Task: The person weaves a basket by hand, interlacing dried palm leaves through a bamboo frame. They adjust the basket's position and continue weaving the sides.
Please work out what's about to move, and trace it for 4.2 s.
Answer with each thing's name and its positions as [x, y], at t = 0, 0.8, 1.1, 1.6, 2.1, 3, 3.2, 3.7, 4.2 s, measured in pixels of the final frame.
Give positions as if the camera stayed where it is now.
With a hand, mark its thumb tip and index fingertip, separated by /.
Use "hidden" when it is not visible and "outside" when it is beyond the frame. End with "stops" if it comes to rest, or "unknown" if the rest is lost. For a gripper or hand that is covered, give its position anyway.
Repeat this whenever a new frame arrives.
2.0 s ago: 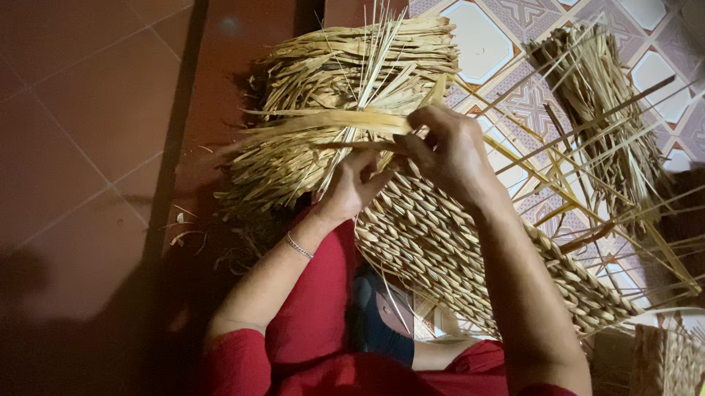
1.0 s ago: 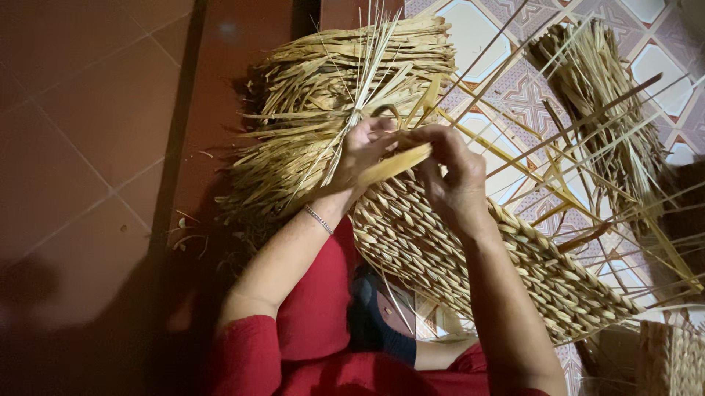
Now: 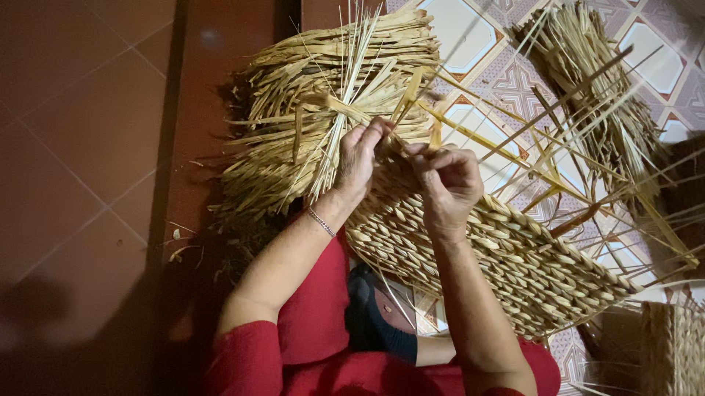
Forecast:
woven basket with bamboo frame: [476, 236] [479, 234] [480, 232] [486, 234] [487, 233] [488, 239] stops
dried palm leaf strip: [435, 134] [327, 149] [332, 193] [410, 106] [405, 114] [514, 148] [515, 152] [510, 258] [478, 219]
left hand: [378, 125]/[390, 130] [385, 138]/[390, 126] [394, 150]/[402, 132] [398, 151]/[417, 146] [402, 157]/[404, 150] [393, 159]/[397, 155] [398, 155]/[404, 148] [409, 135]/[409, 133] [415, 138]/[412, 117]
right hand: [424, 164]/[434, 161] [425, 199]/[433, 171] [409, 173]/[419, 139] [421, 173]/[417, 161] [451, 159]/[443, 156] [430, 175]/[445, 184] [438, 172]/[449, 177] [439, 190]/[453, 206] [395, 226]/[421, 219]

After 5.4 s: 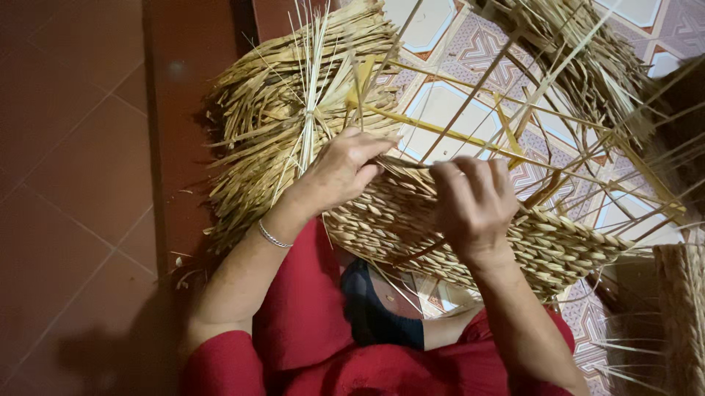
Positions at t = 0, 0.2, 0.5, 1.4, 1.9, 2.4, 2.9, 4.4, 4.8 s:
dried palm leaf strip: [419, 166] [412, 164] [425, 169] [428, 182] [433, 170] [435, 201] [429, 200] [447, 169] [437, 200]
left hand: [378, 164]/[394, 143] [388, 173]/[389, 165] [389, 156]/[386, 157] [387, 136]/[388, 128] [390, 167]/[415, 149] [407, 154]/[411, 143] [394, 159]/[401, 149] [420, 164]/[425, 158] [412, 156]/[415, 152]
right hand: [438, 167]/[436, 164] [439, 164]/[441, 167] [449, 167]/[453, 171] [416, 198]/[439, 193] [458, 178]/[456, 174] [470, 174]/[480, 180] [435, 167]/[456, 172] [469, 174]/[480, 176] [450, 177]/[474, 192]

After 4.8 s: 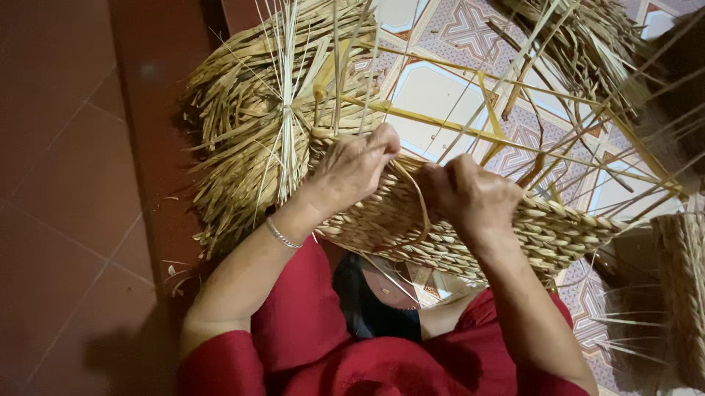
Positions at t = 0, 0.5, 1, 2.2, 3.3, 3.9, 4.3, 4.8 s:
woven basket with bamboo frame: [446, 201] [446, 207] [453, 180] [424, 164] [408, 176] [365, 157] [371, 158] [422, 174]
dried palm leaf strip: [416, 192] [449, 178] [449, 178] [449, 178] [449, 178] [449, 178] [449, 178] [440, 186]
black-handled scissors: hidden hidden hidden [564, 373] [564, 373] [564, 373] [561, 364] [542, 369]
left hand: [389, 148]/[391, 144] [301, 143]/[286, 128] [329, 104]/[330, 123] [294, 130]/[300, 131] [288, 119]/[285, 118] [282, 123]/[272, 113] [287, 118]/[280, 106] [422, 128]/[426, 128]
right hand: [431, 166]/[457, 180] [585, 236]/[614, 241] [598, 200]/[587, 203] [561, 214]/[542, 221] [544, 250]/[526, 249] [560, 293]/[563, 294] [507, 374]/[524, 369] [515, 366]/[529, 361]

